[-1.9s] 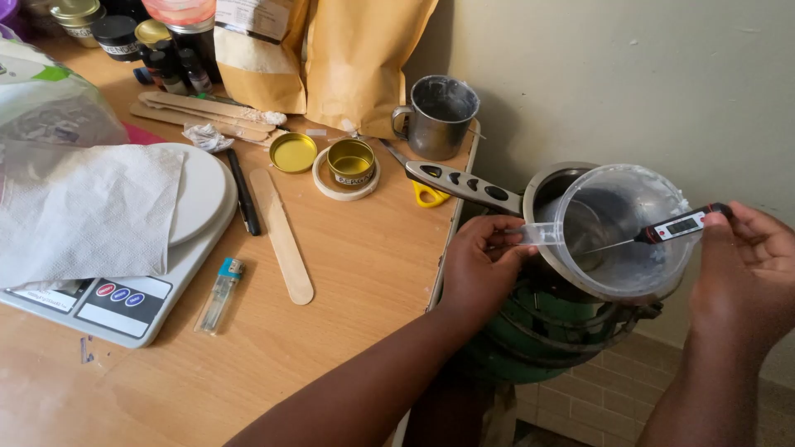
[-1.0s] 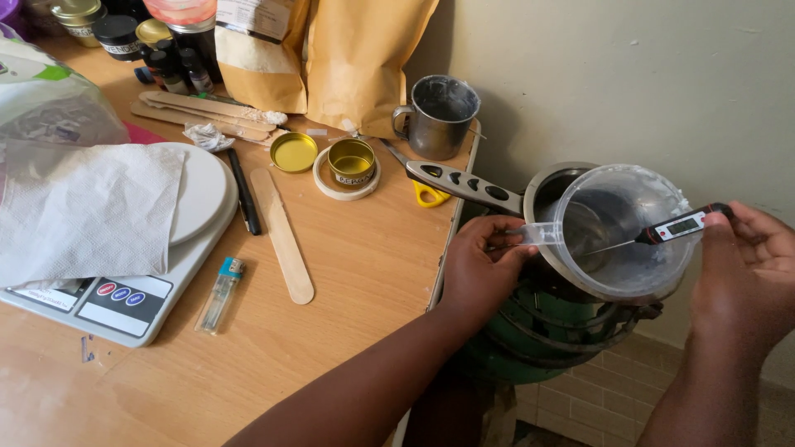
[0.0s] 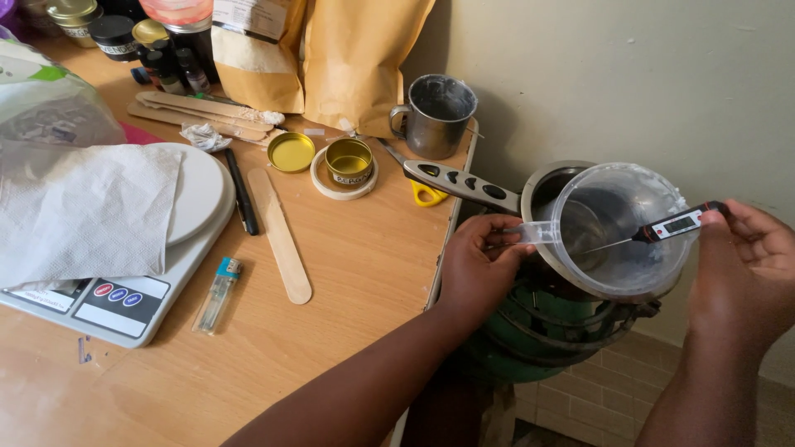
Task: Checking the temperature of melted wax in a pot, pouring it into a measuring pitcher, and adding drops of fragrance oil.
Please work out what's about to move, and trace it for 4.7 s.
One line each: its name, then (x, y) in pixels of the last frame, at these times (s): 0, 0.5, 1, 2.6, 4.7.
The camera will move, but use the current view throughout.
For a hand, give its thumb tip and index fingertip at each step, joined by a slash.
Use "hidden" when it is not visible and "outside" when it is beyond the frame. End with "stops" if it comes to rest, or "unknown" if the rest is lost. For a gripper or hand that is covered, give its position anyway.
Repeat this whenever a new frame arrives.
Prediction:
digital probe thermometer: (661, 230) (662, 229) (660, 229) (732, 191) (715, 204)
right hand: (711, 214)/(732, 204) (710, 214)/(731, 203) (710, 213)/(731, 204) outside outside

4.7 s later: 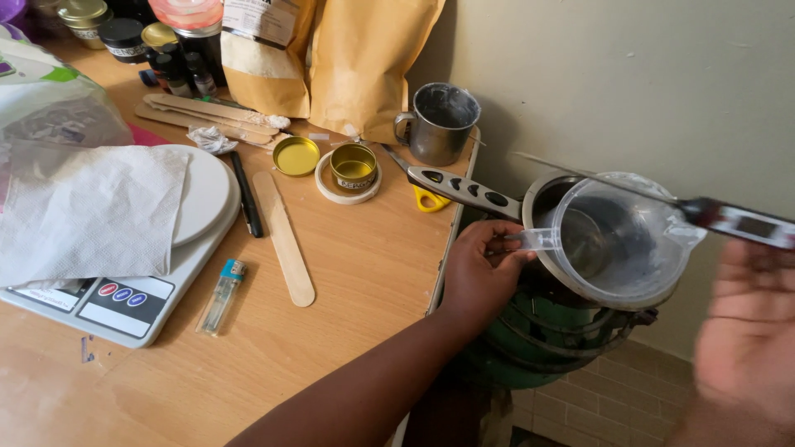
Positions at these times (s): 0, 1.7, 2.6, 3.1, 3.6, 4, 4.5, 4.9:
digital probe thermometer: (713, 215) (742, 239) (664, 239) (660, 239) stops
right hand: outside (789, 265)/(780, 260) (716, 225)/(732, 209) stops

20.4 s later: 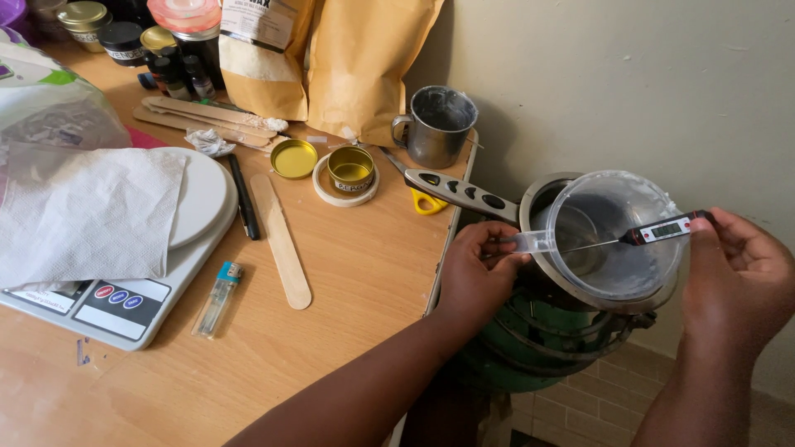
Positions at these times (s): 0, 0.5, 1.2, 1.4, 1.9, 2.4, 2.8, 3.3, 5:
right hand: (701, 219)/(713, 209) (701, 220)/(714, 210) (703, 219)/(715, 209) (703, 220)/(715, 210) (700, 221)/(714, 210) (777, 269)/(747, 274) (510, 369)/(505, 373) (518, 350)/(556, 345) unknown

